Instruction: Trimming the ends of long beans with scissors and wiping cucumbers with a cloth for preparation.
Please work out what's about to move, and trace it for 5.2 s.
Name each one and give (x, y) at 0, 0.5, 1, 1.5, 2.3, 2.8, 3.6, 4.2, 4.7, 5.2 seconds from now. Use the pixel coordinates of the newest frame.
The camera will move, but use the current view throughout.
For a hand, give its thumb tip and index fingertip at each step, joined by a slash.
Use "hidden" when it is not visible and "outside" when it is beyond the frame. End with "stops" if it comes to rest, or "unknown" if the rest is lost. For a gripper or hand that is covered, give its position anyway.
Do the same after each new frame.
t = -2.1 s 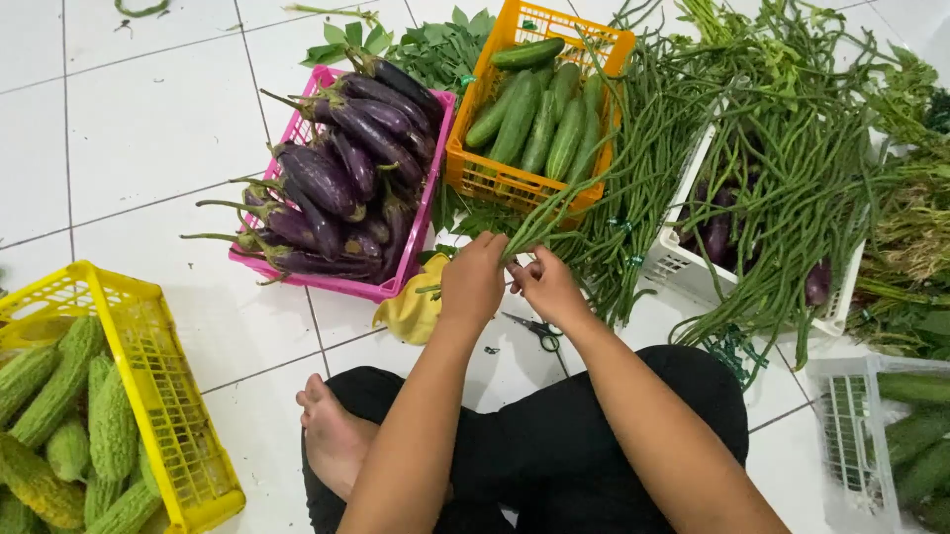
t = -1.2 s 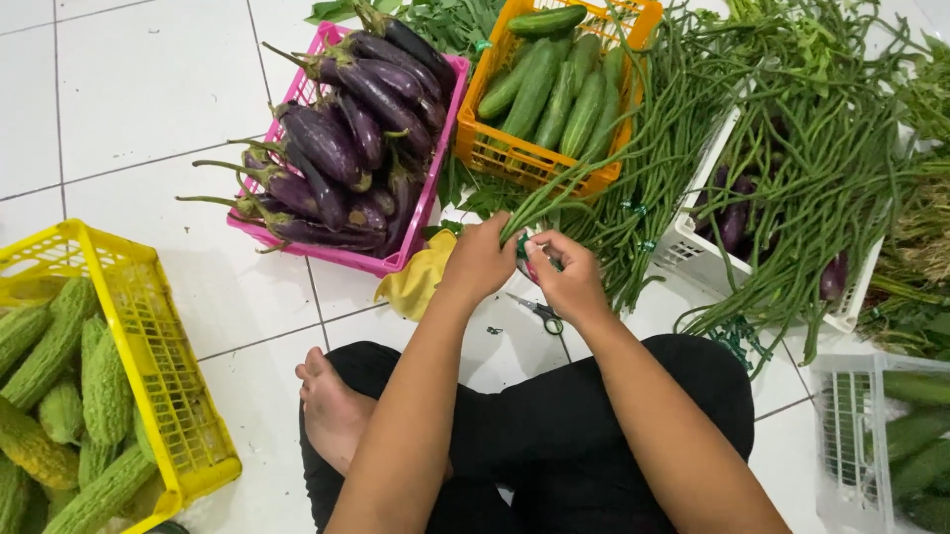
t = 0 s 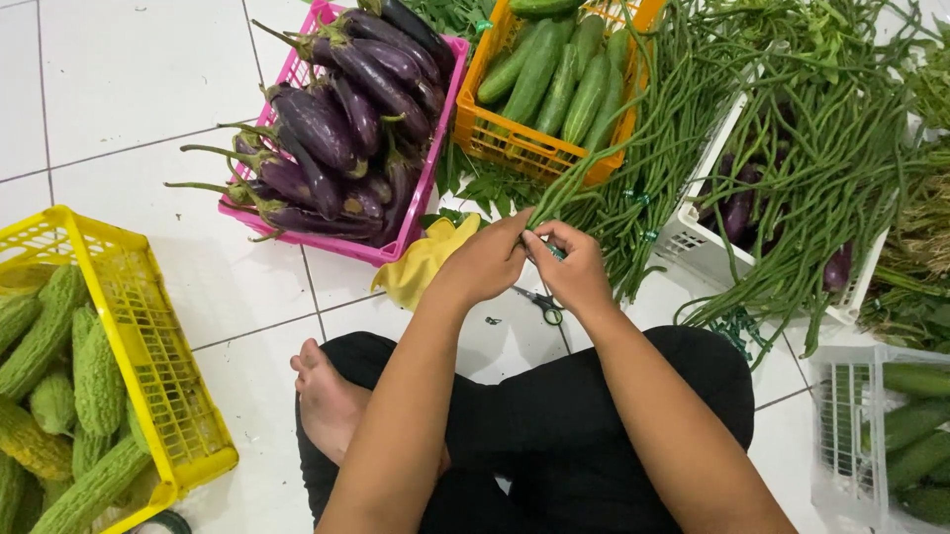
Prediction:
bunch of long green beans: (576, 178) (579, 178) (582, 176) (582, 174) (581, 167) (575, 169) (609, 157) (614, 158) (613, 158) (596, 169)
roll of green tape: (549, 252) (545, 270) (546, 271) (547, 265) (539, 247) (531, 238) (534, 216) (548, 211) (570, 214) (583, 244)
left hand: (517, 240)/(528, 212) (524, 242)/(533, 214) (528, 240)/(535, 213) (533, 228)/(541, 208) (523, 209)/(529, 222) (514, 211)/(525, 214) (559, 262)/(564, 254) (555, 259)/(558, 257) (552, 258)/(535, 254) (538, 246)/(544, 252)
right hand: (525, 235)/(525, 240) (536, 237)/(533, 250) (534, 229)/(534, 233) (539, 213)/(539, 224) (532, 233)/(529, 231) (534, 231)/(531, 228) (538, 217)/(548, 207) (558, 214)/(565, 201) (575, 211)/(569, 210) (588, 242)/(589, 220)

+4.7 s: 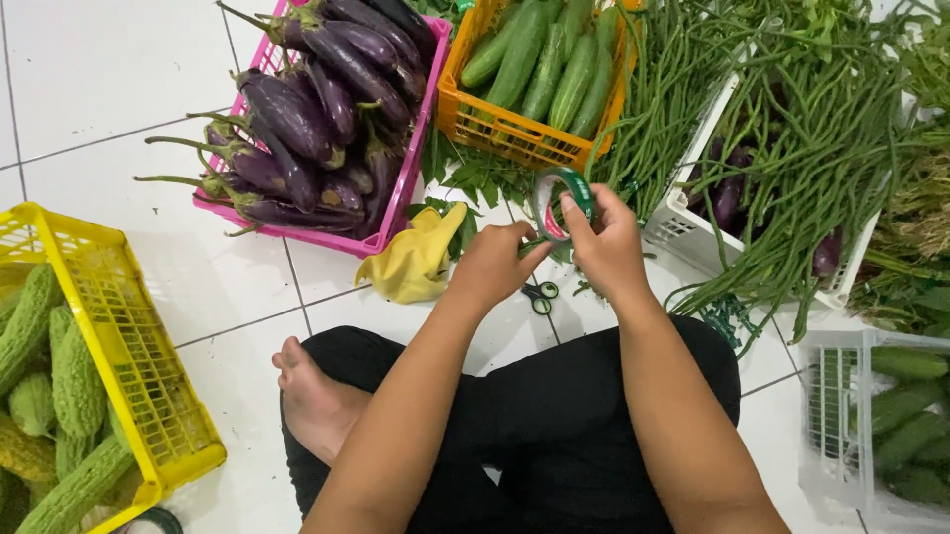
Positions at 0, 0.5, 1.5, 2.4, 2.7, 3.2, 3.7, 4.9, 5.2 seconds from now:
bunch of long green beans: (606, 145) (588, 158) (569, 168) (561, 170) (559, 173) (557, 182) (558, 201) (554, 204) (555, 208)
roll of green tape: (563, 205) (576, 235) (545, 254) (506, 253) (509, 251) (496, 267) (486, 270) stops
small black and green scissors: (536, 294) (536, 294) (536, 294) (536, 294) (536, 294) (536, 294) (535, 301) (535, 274) (533, 268)
left hand: (544, 250)/(527, 246) (530, 238)/(536, 244) (523, 217)/(521, 214) (491, 227)/(480, 219) (496, 226)/(479, 219) (489, 249)/(486, 229) (484, 258)/(482, 238) (469, 265)/(484, 240) (469, 266)/(489, 237)
right hand: (568, 202)/(561, 200) (581, 233)/(582, 210) (534, 270)/(536, 266) (506, 261)/(507, 270) (512, 260)/(511, 264) (498, 291)/(505, 271) (556, 295)/(551, 292) (546, 288)/(545, 274) (541, 285)/(545, 267)

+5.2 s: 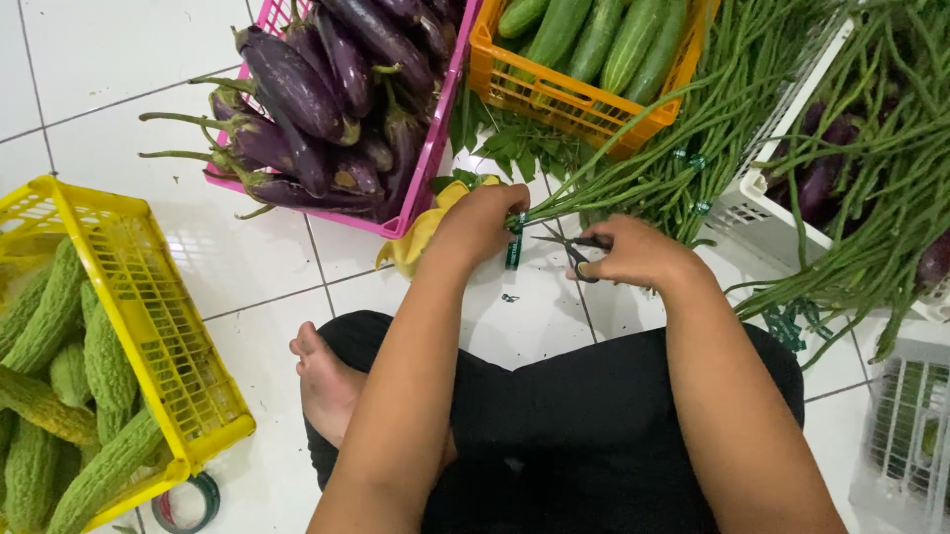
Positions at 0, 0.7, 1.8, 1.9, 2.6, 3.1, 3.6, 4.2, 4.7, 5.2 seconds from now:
bunch of long green beans: (606, 177) (613, 177) (617, 164) (617, 159) (617, 164) (610, 162) (628, 153) (611, 122) (645, 126) (941, 31)
roll of green tape: (514, 251) (514, 254) (523, 243) (521, 239) (523, 238) (523, 240) (523, 260) (561, 253) stops
small black and green scissors: (574, 248) (562, 238) (595, 238) (597, 237) (550, 267) stops
left hand: (501, 241)/(525, 208) (505, 243)/(533, 214) (505, 229)/(525, 199) (504, 229)/(524, 197) (511, 230)/(530, 195) (514, 241)/(531, 199) (532, 217)/(537, 170) (534, 182)/(526, 205) (607, 202)/(607, 193) (581, 195)/(585, 190)
right hand: (583, 267)/(588, 243) (584, 261)/(573, 230) (613, 254)/(611, 246) (608, 259)/(602, 253) (518, 258)/(529, 240) (529, 248)/(529, 244) (524, 265)/(517, 251) (548, 240)/(547, 214) (678, 164)/(616, 154) outside

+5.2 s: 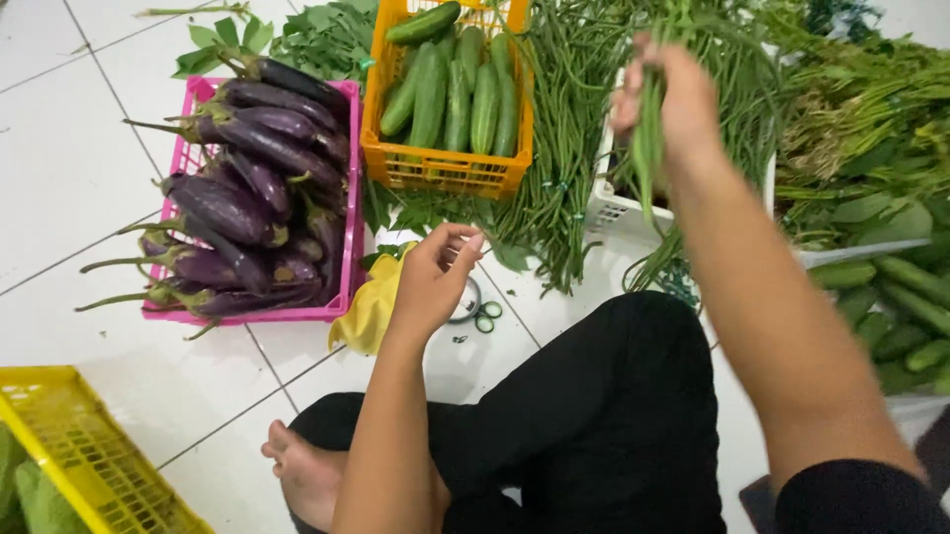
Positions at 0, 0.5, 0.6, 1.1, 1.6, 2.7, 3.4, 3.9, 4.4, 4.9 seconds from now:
bunch of long green beans: (653, 89) (628, 118) (624, 122) (608, 141) stops
bunch of long green beans: hidden hidden hidden hidden hidden hidden (675, 234) (652, 236) (637, 258) (702, 314)
left hand: (478, 243)/(480, 240) (521, 233)/(519, 232) (528, 226)/(529, 226) (511, 263)/(507, 248) (601, 407)/(572, 358) (619, 393)/(587, 361) (577, 329)/(575, 328) (623, 310)/(592, 270) (605, 312)/(604, 304) (597, 451)/(588, 477)
right hand: (656, 44)/(633, 32) outside/(627, 2) outside/(621, 14) (553, 187)/(573, 166) (669, 364)/(668, 369) (684, 303)/(689, 313) (669, 233)/(678, 239) (612, 285)/(604, 286) (609, 323)/(587, 331) (752, 226)/(738, 201)

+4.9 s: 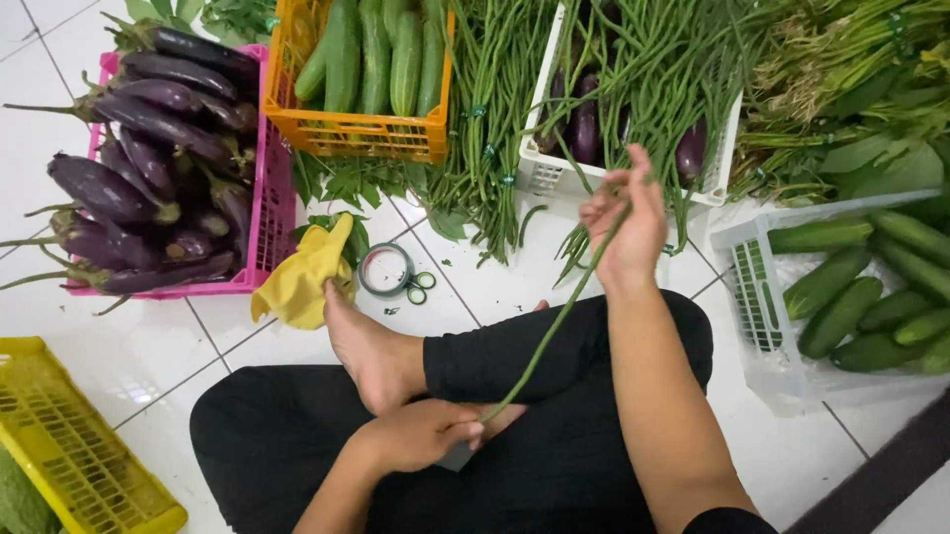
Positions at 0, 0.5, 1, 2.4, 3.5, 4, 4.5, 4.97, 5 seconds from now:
bunch of long green beans: (586, 274) (532, 249) (527, 229) (488, 202) (530, 201) (482, 229) (474, 240) (469, 229) (468, 229)
left hand: (474, 425)/(466, 452) (445, 332)/(457, 342) (461, 300)/(477, 311) (448, 267)/(470, 255) (459, 324)/(473, 315) (460, 294)/(472, 307) (466, 299)/(476, 312) (466, 286)/(474, 298) (465, 283)/(473, 295)
right hand: (642, 168)/(635, 140) (673, 116)/(672, 86) (611, 189)/(622, 200) (462, 280)/(453, 281) outside (611, 185)/(623, 187) (605, 187)/(618, 181) (586, 192)/(587, 189) (579, 196)/(580, 194)

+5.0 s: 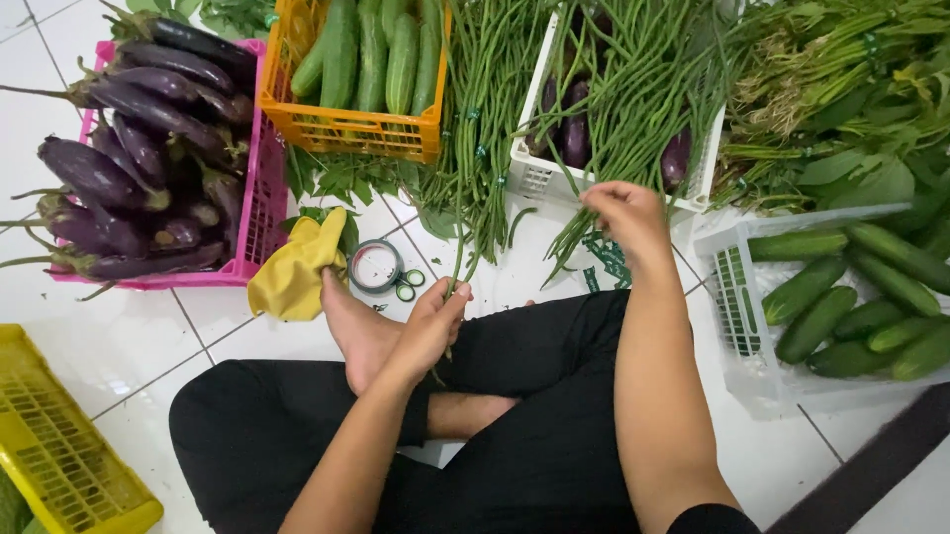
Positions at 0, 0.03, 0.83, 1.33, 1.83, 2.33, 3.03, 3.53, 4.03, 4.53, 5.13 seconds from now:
bunch of long green beans: (471, 230) (469, 230) (478, 209) (535, 270) (561, 223) (502, 186) (489, 198) (483, 188) (502, 192) (515, 191) (556, 228)
left hand: (465, 286)/(472, 299) (464, 284)/(471, 296) (449, 264)/(460, 287) (492, 412)/(493, 423) (460, 378)/(466, 387) (449, 280)/(446, 295) (447, 276)/(452, 296) (444, 247)/(464, 262) (478, 256)/(499, 268) (501, 272)/(510, 271) (467, 364)/(458, 366)
right hand: (587, 199)/(588, 197) (580, 203)/(580, 201) (473, 255)/(465, 261) (556, 178)/(528, 180) (727, 65)/(682, 17) (597, 124)/(621, 120) (624, 174)/(624, 170) (571, 183)/(562, 174) (515, 186)/(519, 184) (519, 180)/(471, 213) (620, 143)/(590, 149)

